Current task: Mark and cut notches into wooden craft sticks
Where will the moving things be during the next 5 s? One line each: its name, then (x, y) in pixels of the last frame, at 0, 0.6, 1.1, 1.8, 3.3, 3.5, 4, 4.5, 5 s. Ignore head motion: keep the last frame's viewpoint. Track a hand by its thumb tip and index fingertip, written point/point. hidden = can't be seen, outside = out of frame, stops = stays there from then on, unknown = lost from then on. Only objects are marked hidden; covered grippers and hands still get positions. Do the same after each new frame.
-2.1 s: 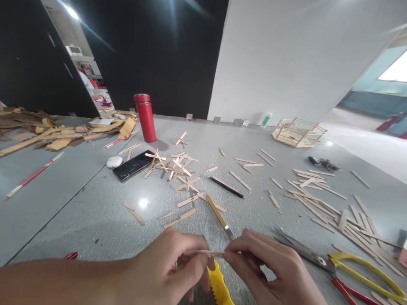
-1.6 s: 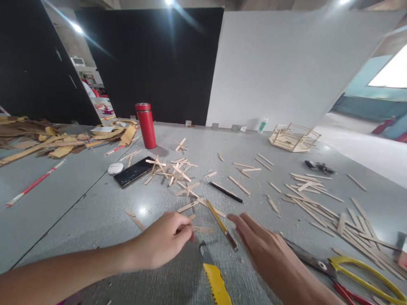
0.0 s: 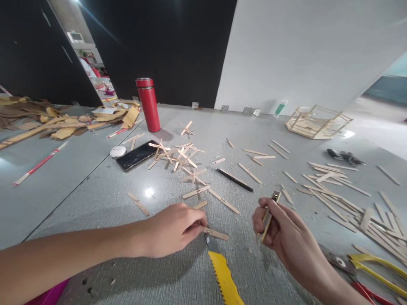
notched wooden craft stick: (214, 233) (216, 234) (219, 242) (222, 236) (226, 240) (226, 239) (220, 235) (227, 242) (241, 254)
slim gold and black pen-like tool: (269, 216) (268, 211) (281, 246) (267, 247) (264, 227) (271, 216) (239, 202) stops
yellow utility knife: (223, 274) (223, 274) (223, 274) (223, 274) (223, 274) (223, 274) (223, 274) (302, 278) (304, 236)
left hand: (203, 229)/(204, 238) (206, 226)/(210, 236) (209, 230)/(222, 234) (214, 228)/(221, 234) (197, 260)/(223, 249) (197, 260)/(223, 245) (193, 259)/(220, 244) (185, 249)/(224, 241) outside/(252, 266)
right hand: (265, 196)/(258, 208) (256, 202)/(242, 209) (236, 229)/(242, 242) (227, 227)/(230, 239) (234, 210)/(232, 209) (257, 199)/(240, 206) (256, 248)/(224, 229) (261, 242)/(261, 257) (265, 212)/(278, 247)

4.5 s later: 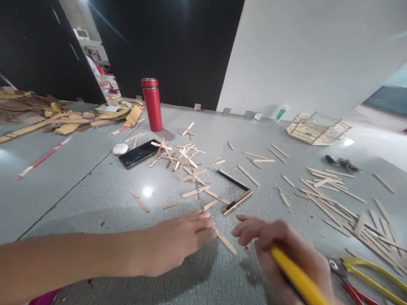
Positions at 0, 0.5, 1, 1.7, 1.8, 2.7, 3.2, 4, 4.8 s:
notched wooden craft stick: (225, 241) (237, 252) (243, 257) (242, 255) (242, 256) (242, 259) (242, 262) (220, 254) (219, 213)
yellow utility knife: (294, 273) (298, 236) (297, 242) (286, 238) (285, 237) (278, 243) (279, 216) (285, 224) (261, 224)
left hand: (184, 245)/(222, 239) outside/(248, 264) outside/(254, 272) outside/(252, 272) outside/(252, 273) outside/(251, 272) outside/(249, 274) (215, 238)/(223, 240) (203, 209)/(203, 223)
right hand: (257, 240)/(256, 254) (262, 212)/(273, 246) (257, 221)/(270, 253) (244, 213)/(256, 246) (243, 213)/(256, 245) (238, 223)/(250, 255) (247, 204)/(261, 232) (274, 204)/(262, 217) (251, 217)/(239, 206)

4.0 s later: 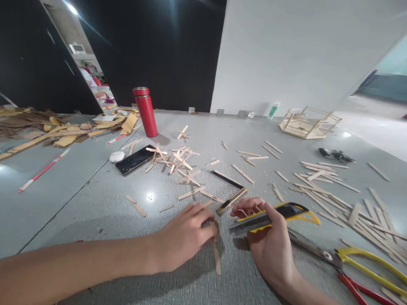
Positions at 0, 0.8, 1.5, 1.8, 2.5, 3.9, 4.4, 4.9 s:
notched wooden craft stick: (216, 252) (207, 210) (205, 208) (207, 215) (199, 229) (206, 225) stops
yellow utility knife: (273, 217) (251, 219) (250, 223) (249, 225) (250, 228) (233, 239) (237, 243) (238, 241)
left hand: (211, 236)/(218, 238) (192, 208)/(193, 222) (189, 210)/(192, 219) (192, 210)/(191, 223) (192, 218)/(185, 228) (198, 222)/(190, 235) stops
right hand: (262, 199)/(252, 212) (241, 213)/(231, 204) unknown

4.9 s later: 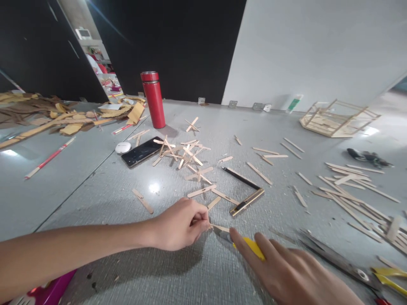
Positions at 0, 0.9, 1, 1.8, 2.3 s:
yellow utility knife: (255, 251) (257, 247) (256, 247) (257, 250) (246, 248)

